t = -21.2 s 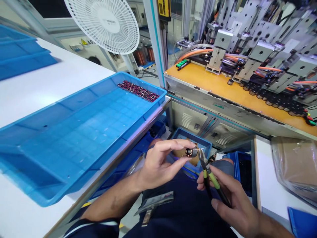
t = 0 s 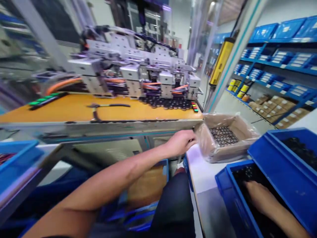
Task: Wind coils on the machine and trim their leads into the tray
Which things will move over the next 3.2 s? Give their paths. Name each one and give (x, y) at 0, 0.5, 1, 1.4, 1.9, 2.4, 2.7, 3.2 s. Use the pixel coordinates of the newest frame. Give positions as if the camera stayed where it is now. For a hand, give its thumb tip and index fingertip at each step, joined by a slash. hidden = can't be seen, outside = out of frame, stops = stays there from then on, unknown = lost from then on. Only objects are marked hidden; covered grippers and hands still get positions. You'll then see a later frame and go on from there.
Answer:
silver metal stator core: hidden hidden hidden (183, 164) (174, 199) (183, 206) (185, 211) (187, 209)
left hand: (195, 142)/(197, 143) (224, 134)/(223, 132) (233, 128)/(232, 127) (188, 172)/(189, 161) (176, 215)/(179, 194) (186, 223)/(187, 207) (188, 233)/(190, 204) (190, 231)/(192, 201)

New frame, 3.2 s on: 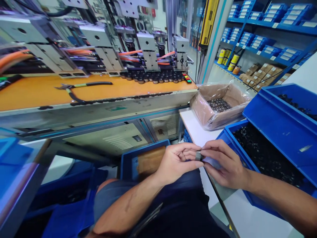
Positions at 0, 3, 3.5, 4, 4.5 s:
silver metal stator core: (198, 156) (173, 143) (187, 150) (202, 157) (202, 160)
black plastic end cap: (202, 157) (176, 142) (190, 150) hidden hidden
left hand: (204, 168)/(201, 150) (180, 149)/(177, 136) (193, 160)/(191, 144) (209, 169)/(207, 151) (209, 173)/(207, 153)

